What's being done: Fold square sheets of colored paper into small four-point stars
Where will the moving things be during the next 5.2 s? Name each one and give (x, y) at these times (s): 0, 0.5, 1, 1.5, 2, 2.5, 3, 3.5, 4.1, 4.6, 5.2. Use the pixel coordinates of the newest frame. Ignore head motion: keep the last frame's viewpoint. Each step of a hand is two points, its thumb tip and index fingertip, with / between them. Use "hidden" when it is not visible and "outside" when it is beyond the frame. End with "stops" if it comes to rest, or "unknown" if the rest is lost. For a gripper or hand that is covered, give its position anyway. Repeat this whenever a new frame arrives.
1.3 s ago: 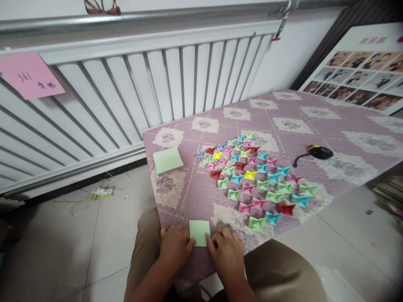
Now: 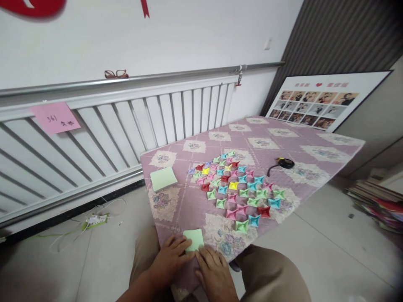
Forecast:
light green folded paper sheet: (195, 239) (197, 241) (196, 241) (196, 240) (196, 240) (196, 240) (197, 239) (197, 242) (196, 243) (196, 242) (195, 257)
left hand: (186, 262)/(194, 255) (186, 263)/(195, 255) (185, 261)/(196, 255) (185, 263)/(197, 254) (186, 265)/(196, 255) (186, 263)/(197, 255) (186, 264)/(197, 255) (185, 262)/(192, 255) (183, 261)/(191, 255) (182, 262)/(189, 255) (179, 272)/(186, 266)
right hand: (199, 265)/(195, 252) (208, 244)/(205, 236) (204, 232)/(206, 236) (205, 232)/(206, 237) (204, 233)/(206, 236) (204, 233)/(206, 236) (205, 251)/(200, 249) (204, 262)/(199, 253) (207, 246)/(207, 240) (205, 242)/(207, 248) (199, 270)/(195, 274)

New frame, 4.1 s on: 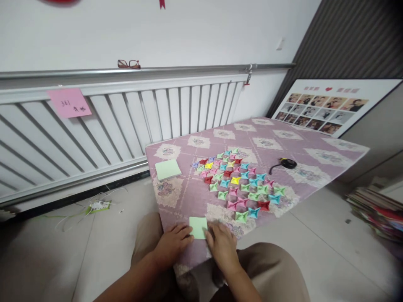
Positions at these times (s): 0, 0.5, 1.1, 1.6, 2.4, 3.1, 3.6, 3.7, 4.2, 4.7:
light green folded paper sheet: (198, 227) (198, 227) (198, 238) (195, 231) (195, 226) (194, 225) (194, 225) (194, 225) (194, 226) (200, 225)
left hand: (185, 243)/(193, 238) (184, 243)/(190, 238) (182, 249)/(189, 244) (182, 243)/(186, 245) (178, 234)/(178, 237) (177, 230)/(175, 233) (177, 229)/(176, 231) (177, 229)/(176, 231) (182, 232)/(184, 229) (185, 239)/(192, 234)
right hand: (209, 230)/(208, 225) (207, 227)/(208, 233) (200, 249)/(197, 253) (198, 245)/(195, 241) (196, 236)/(197, 242) (196, 232)/(198, 238) (195, 231)/(198, 239) (195, 231)/(198, 238) (196, 232)/(199, 238) (196, 244)/(190, 240)

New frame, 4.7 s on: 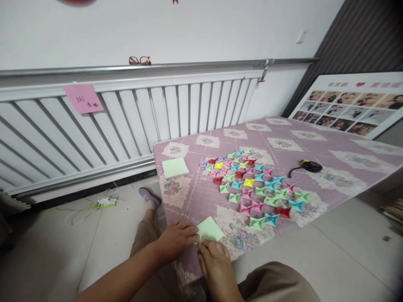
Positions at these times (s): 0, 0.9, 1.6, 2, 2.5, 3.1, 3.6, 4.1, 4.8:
light green folded paper sheet: (209, 230) (206, 233) (203, 230) (202, 231) (201, 242) stops
left hand: (193, 244)/(200, 239) (174, 246)/(185, 240) (170, 245)/(182, 241) (168, 253)/(174, 241) (191, 258)/(198, 249) (189, 254)/(194, 253) (189, 245)/(186, 251) (189, 243)/(184, 247) (190, 243)/(184, 245)
right hand: (204, 250)/(198, 246) (213, 252)/(211, 252) (205, 245)/(202, 248) (212, 230)/(213, 236) (208, 241)/(210, 241) (212, 260)/(204, 255) (208, 250)/(210, 258) (206, 245)/(211, 255) (207, 245)/(211, 255)

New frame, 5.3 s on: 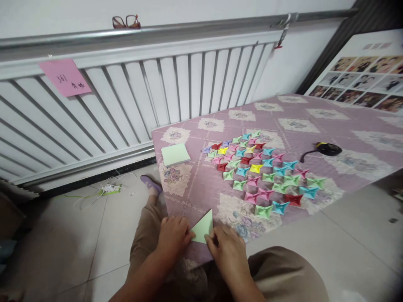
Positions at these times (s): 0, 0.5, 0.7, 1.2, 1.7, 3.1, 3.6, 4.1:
light green folded paper sheet: (203, 228) (206, 225) (205, 226) (202, 229) (202, 230) (205, 226) (206, 227) (210, 234)
left hand: (192, 231)/(187, 231) (199, 241)/(203, 236) (194, 242)/(200, 238) (178, 246)/(188, 240) (177, 246)/(187, 239) (201, 236)/(198, 220) (198, 234)/(199, 224) (198, 237)/(204, 223)
right hand: (209, 236)/(213, 241) (209, 244)/(203, 240) (206, 249)/(199, 240) (208, 255)/(204, 242) (212, 247)/(212, 244) (211, 236)/(214, 221) (214, 239)/(217, 220) (213, 243)/(217, 248)

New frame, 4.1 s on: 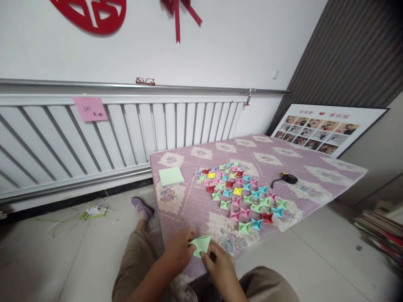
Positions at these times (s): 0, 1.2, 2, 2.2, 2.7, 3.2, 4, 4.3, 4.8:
light green folded paper sheet: (201, 245) (195, 245) (188, 262) (188, 269) (188, 273) (187, 276) (185, 277) stops
left hand: (190, 248)/(196, 235) (194, 249)/(195, 249) (186, 259)/(191, 258) (186, 265)/(194, 265) (183, 270)/(189, 270) (184, 275)/(191, 275) stops
right hand: (203, 253)/(206, 258) (193, 254)/(193, 258) (205, 247)/(201, 248) (194, 256)/(192, 257) (192, 266)/(192, 266) (190, 266)/(190, 267) stops

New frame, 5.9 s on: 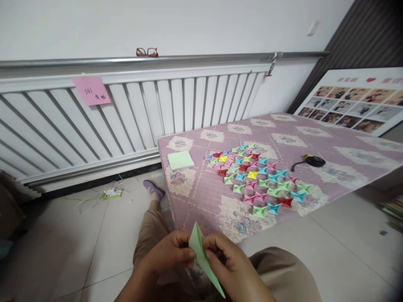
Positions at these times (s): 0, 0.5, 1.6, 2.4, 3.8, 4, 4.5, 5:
light green folded paper sheet: (202, 257) (201, 253) (226, 229) (232, 215) (231, 219) (234, 220) stops
left hand: (198, 255)/(201, 254) (198, 253)/(204, 251) (226, 228)/(228, 235) (229, 216)/(231, 218) (230, 215)/(228, 217) (232, 215)/(231, 218) (228, 215)/(228, 219) (226, 212)/(226, 218)
right hand: (206, 250)/(203, 256) (202, 259)/(200, 251) (225, 213)/(229, 220) (235, 217)/(237, 220) (233, 219)/(232, 218) (239, 215)/(232, 216) (238, 216)/(230, 217) (235, 214)/(235, 223)

